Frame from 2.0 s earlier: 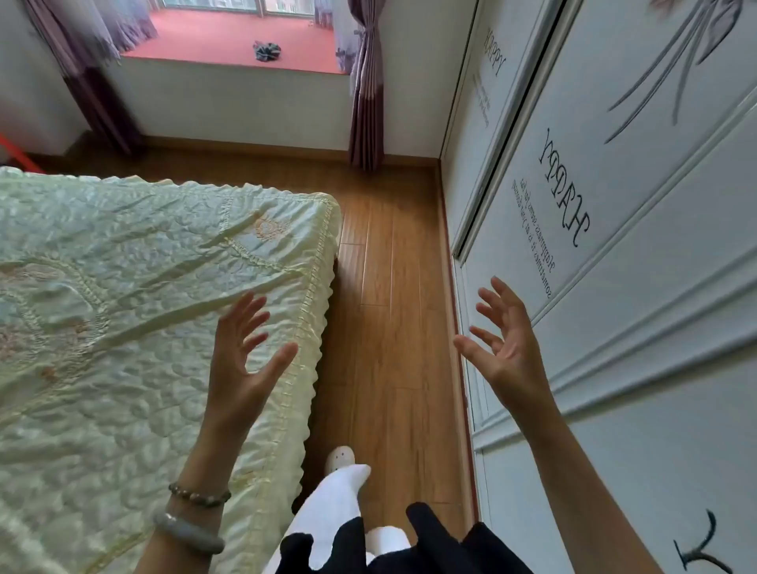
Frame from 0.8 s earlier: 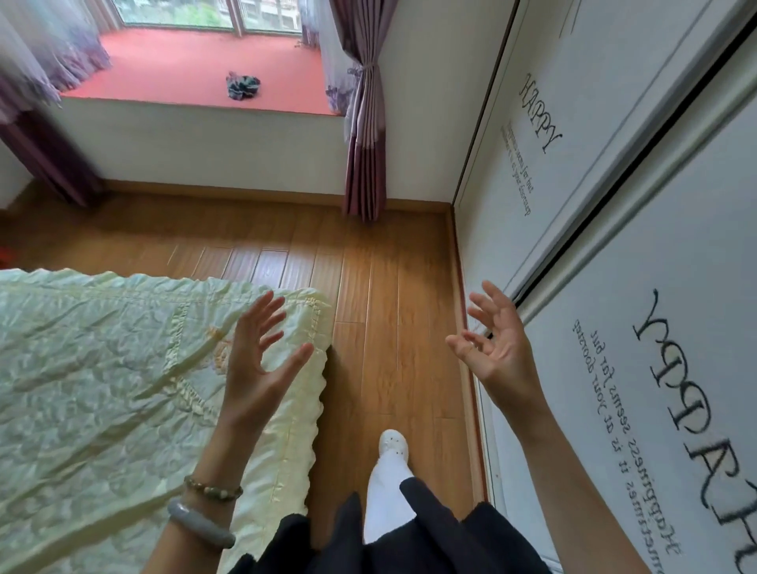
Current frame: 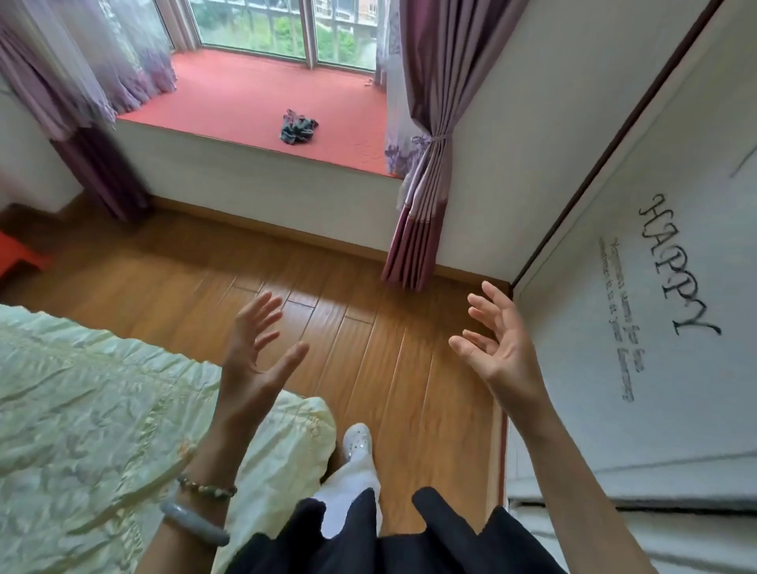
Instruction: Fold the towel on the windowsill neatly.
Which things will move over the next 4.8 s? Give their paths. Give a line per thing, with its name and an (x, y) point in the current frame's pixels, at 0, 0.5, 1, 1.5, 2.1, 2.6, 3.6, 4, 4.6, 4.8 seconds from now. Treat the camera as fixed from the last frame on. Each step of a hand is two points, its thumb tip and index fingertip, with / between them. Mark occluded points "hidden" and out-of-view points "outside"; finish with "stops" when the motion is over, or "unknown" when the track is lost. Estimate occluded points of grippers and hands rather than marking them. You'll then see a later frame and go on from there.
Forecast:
left hand: (311, 344)/(276, 291) (290, 179)/(261, 155) (275, 93)/(248, 81) (250, 64)/(227, 56) (185, 30)/(172, 18) (198, 29)/(190, 16) (251, 54)/(254, 46) (271, 113)/(276, 113) (280, 128)/(282, 132) (281, 126)/(280, 127)
right hand: (448, 337)/(478, 279) (383, 170)/(398, 132) (344, 75)/(350, 52) (314, 63)/(318, 40) (254, 45)/(267, 25) (259, 42)/(272, 25) (289, 68)/(292, 57) (291, 119)/(293, 118) (291, 146)/(294, 140) (294, 138)/(294, 138)

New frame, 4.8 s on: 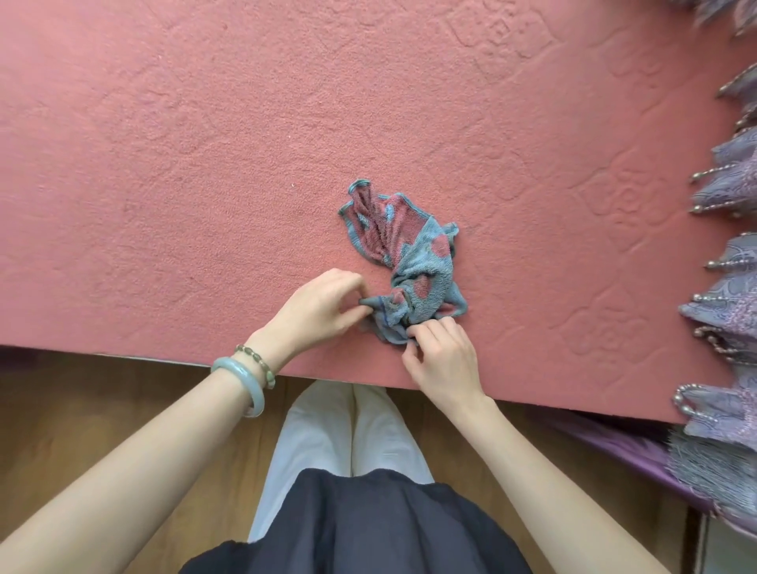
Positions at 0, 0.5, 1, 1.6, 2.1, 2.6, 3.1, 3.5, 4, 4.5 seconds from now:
pink and blue polka-dot towel: (407, 263) (414, 259) (417, 255) outside hidden outside (400, 295) (392, 245) (391, 220) (389, 220)
left hand: (367, 308)/(360, 300) (356, 303)/(360, 283) (238, 309)/(298, 288) unknown
right hand: (418, 344)/(415, 340) (477, 297)/(469, 283) (604, 228)/(593, 215) unknown

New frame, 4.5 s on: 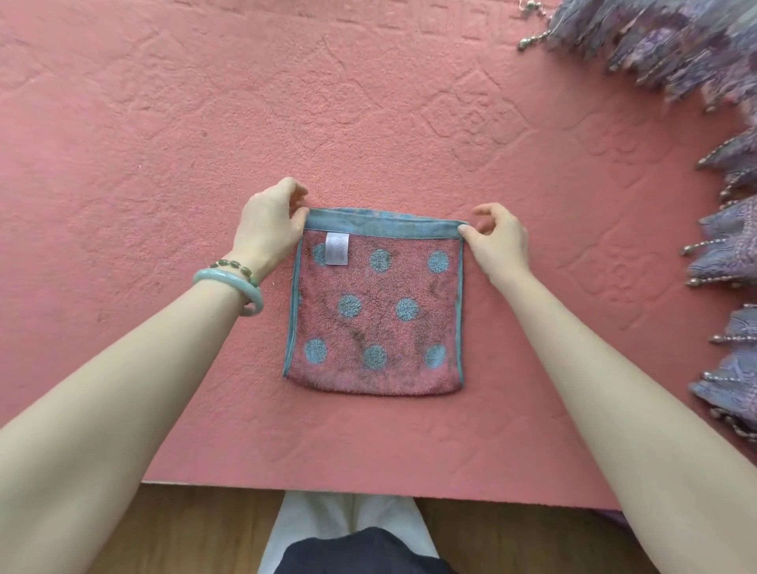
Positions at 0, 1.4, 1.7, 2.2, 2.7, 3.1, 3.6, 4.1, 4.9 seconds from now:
pink and blue polka-dot towel: (376, 304) (376, 303) (374, 326) (371, 385) (373, 344) (372, 342) (372, 342) (334, 367) (305, 382)
left hand: (302, 208)/(305, 195) (285, 382)/(283, 375) (278, 415)/(276, 410) (266, 468)/(266, 466) (284, 295)/(285, 293) (295, 312)/(285, 291) (289, 376)/(290, 369) (243, 334)/(241, 339) (221, 315)/(210, 295)
right hand: (462, 226)/(471, 213) (466, 385)/(460, 374) (472, 412)/(465, 399) (482, 463)/(466, 454) (472, 315)/(479, 302) (463, 313)/(469, 300) (452, 381)/(450, 370) (372, 450)/(375, 448) (327, 300)/(325, 295)

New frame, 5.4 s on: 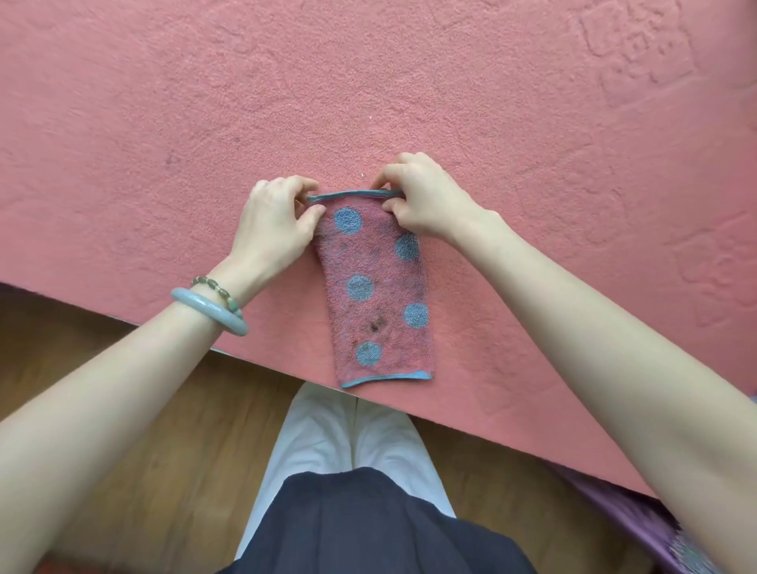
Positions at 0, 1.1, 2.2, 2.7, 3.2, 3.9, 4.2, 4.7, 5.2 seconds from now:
pink and blue polka-dot towel: (374, 288) (375, 289) (376, 299) (375, 299) (374, 298) (376, 299) (375, 299) (378, 304) (423, 334)
left hand: (318, 201)/(314, 182) (326, 309)/(335, 306) (336, 343)/(337, 337) (354, 303)/(344, 250) (352, 326)/(345, 267) (354, 325)/(345, 276) (334, 290)/(314, 268) (346, 317)/(327, 285) (368, 333)/(365, 288)
right hand: (388, 202)/(379, 188) (426, 308)/(414, 301) (437, 322)/(423, 316) (409, 297)/(404, 260) (420, 310)/(420, 310) (404, 297)/(409, 256) (411, 283)/(419, 256) (410, 299)/(427, 271) (467, 344)/(475, 291)

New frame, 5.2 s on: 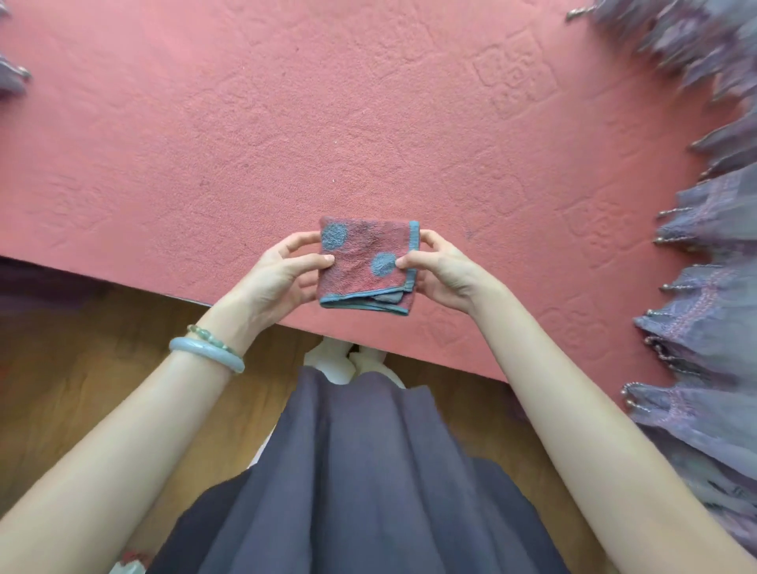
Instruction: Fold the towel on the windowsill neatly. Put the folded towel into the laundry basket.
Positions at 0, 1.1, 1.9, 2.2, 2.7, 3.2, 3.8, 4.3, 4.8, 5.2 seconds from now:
pink and blue polka-dot towel: (368, 264) outside outside outside outside outside outside outside outside outside
left hand: (333, 262)/(329, 236) outside outside outside outside outside outside outside outside outside
right hand: (394, 267)/(398, 237) outside outside outside outside outside outside outside outside outside

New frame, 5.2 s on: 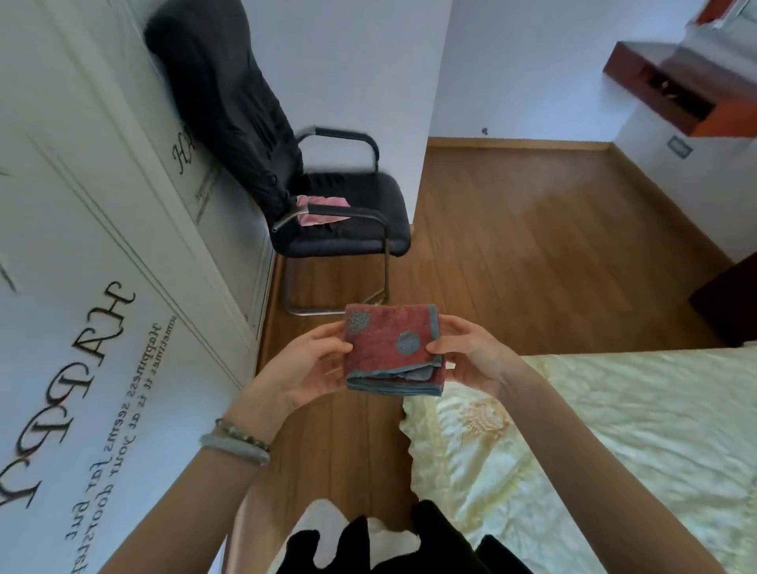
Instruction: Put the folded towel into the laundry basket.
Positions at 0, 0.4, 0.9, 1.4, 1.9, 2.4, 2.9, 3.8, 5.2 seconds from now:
pink and blue polka-dot towel: (394, 348) (409, 243) (447, 173) (523, 146) (587, 128) (642, 102) (707, 103) outside outside
left hand: (355, 349)/(361, 326) (382, 237)/(389, 226) (426, 160)/(436, 156) (505, 136)/(514, 134) (572, 118)/(582, 116) (632, 91)/(642, 89) (695, 92)/(706, 91) outside outside
right hand: (421, 351)/(417, 324) (430, 247)/(431, 235) (463, 177)/(472, 172) (538, 149)/(547, 146) (600, 131)/(609, 131) (651, 108)/(661, 110) (718, 105)/(726, 111) outside outside

